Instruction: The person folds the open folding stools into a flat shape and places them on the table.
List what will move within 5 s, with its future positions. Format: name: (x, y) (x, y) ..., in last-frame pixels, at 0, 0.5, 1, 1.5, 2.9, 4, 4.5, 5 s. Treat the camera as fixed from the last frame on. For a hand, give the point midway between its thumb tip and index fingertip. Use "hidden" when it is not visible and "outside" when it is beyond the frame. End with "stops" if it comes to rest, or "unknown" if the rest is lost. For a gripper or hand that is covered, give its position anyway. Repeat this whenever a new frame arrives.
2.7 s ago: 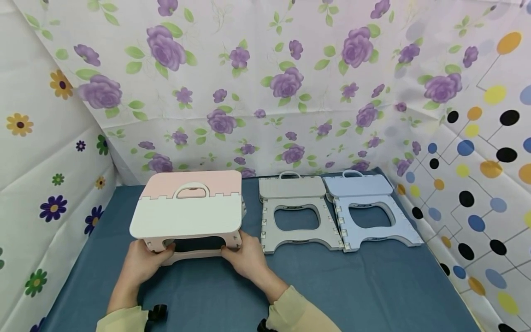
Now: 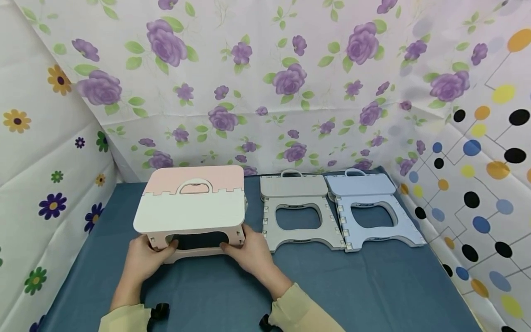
pink and white folding stool: (193, 211) (194, 215) (195, 215) (189, 224) (190, 221) (189, 222) (191, 218) (194, 205)
left hand: (173, 235) (173, 231) (175, 231) (177, 232) (167, 228) (170, 234) (171, 234) (164, 225)
right hand: (224, 233) (224, 235) (225, 236) (222, 238) (233, 243) (234, 238) (236, 236) (231, 232)

